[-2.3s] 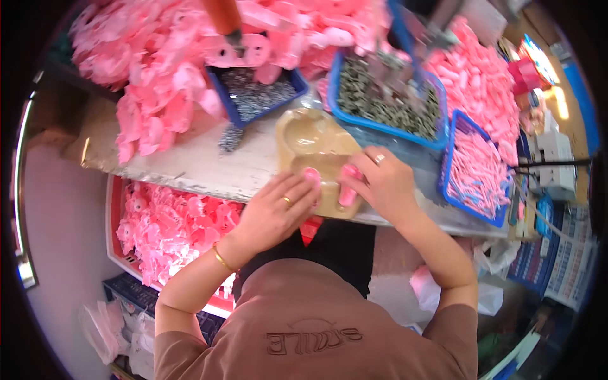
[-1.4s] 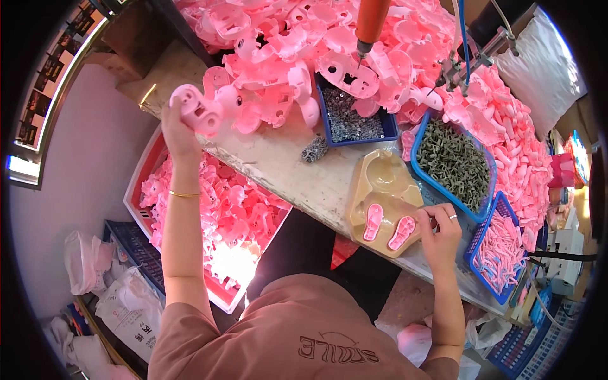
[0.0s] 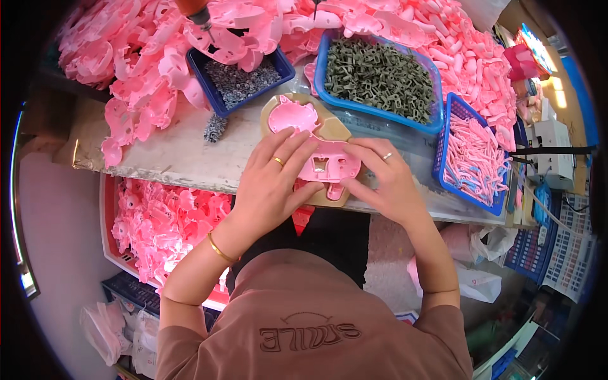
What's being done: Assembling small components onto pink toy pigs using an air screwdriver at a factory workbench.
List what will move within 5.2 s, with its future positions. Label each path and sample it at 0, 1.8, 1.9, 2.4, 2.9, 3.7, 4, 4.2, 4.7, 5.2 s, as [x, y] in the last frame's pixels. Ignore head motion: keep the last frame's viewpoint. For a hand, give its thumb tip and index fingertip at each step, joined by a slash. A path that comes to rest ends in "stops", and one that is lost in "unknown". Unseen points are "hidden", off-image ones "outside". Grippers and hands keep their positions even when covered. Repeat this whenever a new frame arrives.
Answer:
pink pig body shell: [313, 152] [291, 136] [307, 145] stops
small olive plastic connector: hidden [342, 157] [351, 155] [329, 163] [337, 159] [332, 158] [329, 157] [329, 155] [323, 170] [299, 155]
thin pink link rod: hidden hidden hidden [490, 138] [420, 145] [352, 156] [349, 157] [349, 157] [337, 175] [304, 162]
left hand: [315, 185]/[317, 140] [350, 169]/[357, 134] [349, 170]/[357, 143] [338, 169]/[339, 160] [340, 145]/[340, 147] [329, 145]/[331, 148] [328, 146]/[327, 149] [325, 143]/[326, 149] [321, 152]/[324, 160] [270, 139]/[273, 133]
right hand: [348, 180]/[350, 147] [362, 160]/[356, 149] [384, 155]/[377, 149] [480, 154]/[480, 148] [449, 142]/[436, 126] [361, 163]/[362, 157] [359, 168]/[360, 164] [360, 169]/[360, 165] [344, 184]/[340, 166] [310, 166]/[314, 157]

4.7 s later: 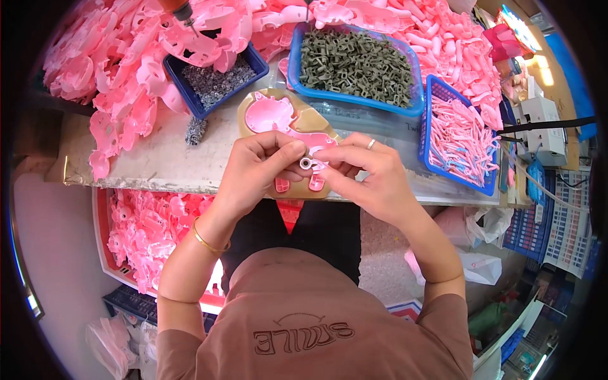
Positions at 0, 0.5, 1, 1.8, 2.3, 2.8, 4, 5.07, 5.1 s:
small olive plastic connector: [305, 162] [278, 151] stops
thin pink link rod: [314, 163] [286, 155] [290, 154] [297, 154] [292, 155] [285, 156] stops
orange electric screwdriver: [175, 6] [175, 6] [175, 6] [175, 6] [175, 6] [177, 19] [311, 28] [374, 51] [375, 52]
left hand: [299, 144]/[304, 152] [248, 136]/[251, 129] [278, 182]/[278, 162] [282, 183]/[282, 161] [276, 178]/[277, 157] [214, 90]/[214, 92] [301, 151]/[283, 142] [318, 169]/[314, 138] [317, 169]/[312, 141]
right hand: [326, 174]/[320, 156] [291, 159]/[295, 150] [291, 160]/[292, 150] [321, 156]/[326, 150] [255, 126]/[253, 95] [120, 22]/outside [241, 82]/[238, 57] [311, 94]/[310, 76] [310, 94]/[309, 77]

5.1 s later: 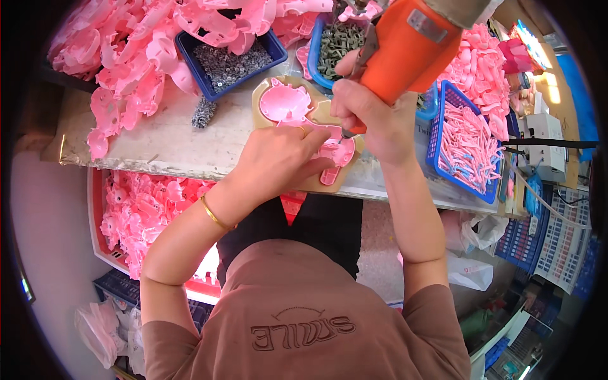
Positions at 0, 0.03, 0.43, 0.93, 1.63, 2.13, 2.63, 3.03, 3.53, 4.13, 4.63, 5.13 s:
pink pig body shell: [309, 128] [309, 128] [309, 128] [309, 128] [309, 128] [309, 128] [309, 128] [309, 128] [291, 186] hidden hidden hidden
pink pig leg piece: [330, 176] [330, 176] [330, 176] [330, 176] [330, 176] [330, 176] [330, 176] [330, 176] [269, 249] hidden hidden hidden
pink pig leg piece: hidden hidden hidden hidden hidden hidden hidden hidden hidden hidden [440, 91] [335, 160]
orange electric screwdriver: [404, 52] [404, 53] [407, 57] [401, 64] [292, 21] [269, 8] outside outside stops
black and silver air screwdriver: hidden hidden hidden hidden hidden outside [350, 57] [350, 47] outside stops
left hand: [330, 163]/[330, 132] [329, 163]/[326, 134] [325, 164]/[307, 151] [325, 165]/[308, 151] [301, 178]/[307, 164] [296, 187]/[311, 158] [297, 179]/[314, 152] [295, 179]/[310, 153] [238, 214]/[241, 209] [191, 232]/[189, 191] [354, 199]/[371, 172] [329, 180]/[342, 163]
right hand: [339, 87]/[339, 68] [338, 87]/[338, 69] [341, 86]/[341, 70] [328, 97]/[338, 83] [308, 11]/outside unknown

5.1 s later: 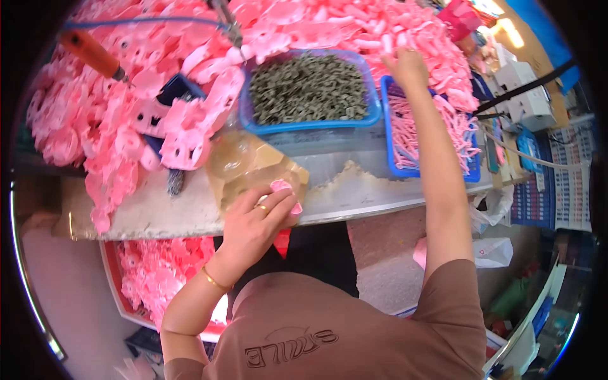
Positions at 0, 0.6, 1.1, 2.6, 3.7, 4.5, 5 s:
pink pig body shell: [185, 148] [185, 148] [185, 148] [185, 148] [240, 199] [250, 188] [255, 183]
pink pig leg piece: [286, 196] [299, 203] [311, 231] [299, 191] [282, 212] stops
pink pig leg piece: hidden [284, 163] [259, 186] [245, 216] stops
left hand: [288, 214]/[291, 197] [286, 236]/[291, 218] [299, 233]/[299, 209] [217, 215]/[218, 197] [243, 234]/[251, 215] [259, 218]/[232, 174] [262, 210]/[242, 171]
right hand: [382, 55]/[396, 53] [294, 140]/[290, 132] [257, 176]/[260, 165] [301, 190]/[293, 174] [282, 221]/[279, 200] [291, 210]/[272, 174] [293, 200]/[284, 163]

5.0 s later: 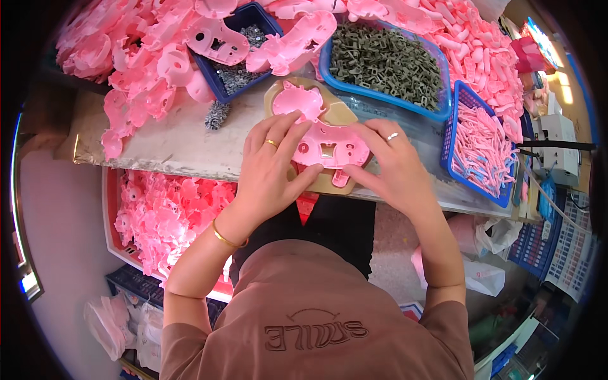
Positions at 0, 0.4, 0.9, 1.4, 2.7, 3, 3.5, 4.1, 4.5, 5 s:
pink pig body shell: [318, 139] [318, 139] [319, 139] [322, 138] [311, 128] stops
small olive plastic connector: hidden hidden hidden [381, 72] [346, 140] [348, 144] [349, 154] [344, 164] [320, 142] [301, 142]
thin pink link rod: hidden hidden hidden hidden hidden [425, 116] [361, 149] [356, 163] [327, 145] [307, 147]
left hand: [312, 169]/[307, 121] [308, 165]/[305, 124] [307, 168]/[306, 124] [310, 154]/[312, 121] [336, 135]/[341, 132] [343, 133]/[347, 134] [347, 141]/[349, 141] [342, 149]/[343, 157] [294, 116]/[306, 109] [279, 135]/[285, 122]
right hand: [350, 168]/[354, 127] [343, 170]/[349, 130] [373, 105]/[373, 92] [382, 67]/[380, 78] [478, 123]/[478, 115] [434, 121]/[427, 107] [364, 156]/[364, 139] [356, 168]/[359, 155] [332, 148]/[331, 134] [320, 152]/[315, 141]

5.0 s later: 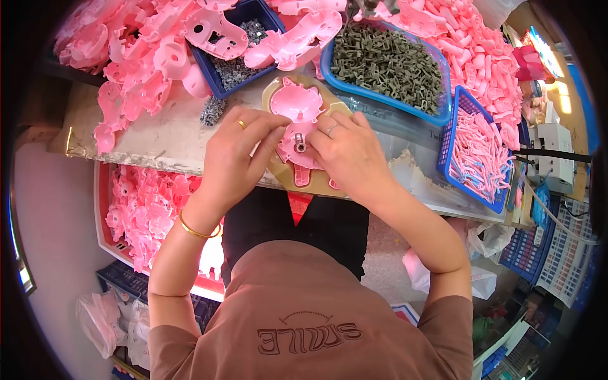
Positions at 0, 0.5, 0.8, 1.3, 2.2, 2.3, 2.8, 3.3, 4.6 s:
thin pink link rod: [306, 147] [313, 147] [320, 145] [323, 146] [308, 148] [308, 148] [308, 148] [308, 148] hidden
orange electric screwdriver: outside outside outside outside outside outside outside [382, 12] [432, 61]
left hand: [278, 134]/[284, 121] [296, 175]/[297, 153] [296, 174]/[297, 151] [294, 173]/[297, 149] [238, 72]/[240, 73] [237, 75]/[239, 76] [256, 79]/[250, 70] [320, 147]/[309, 134] [330, 168]/[325, 152]
right hand: [318, 152]/[314, 141] [326, 154]/[325, 145] [337, 154]/[343, 148] [342, 154]/[345, 147] outside outside outside [289, 54]/[282, 25] [364, 92]/[360, 66]

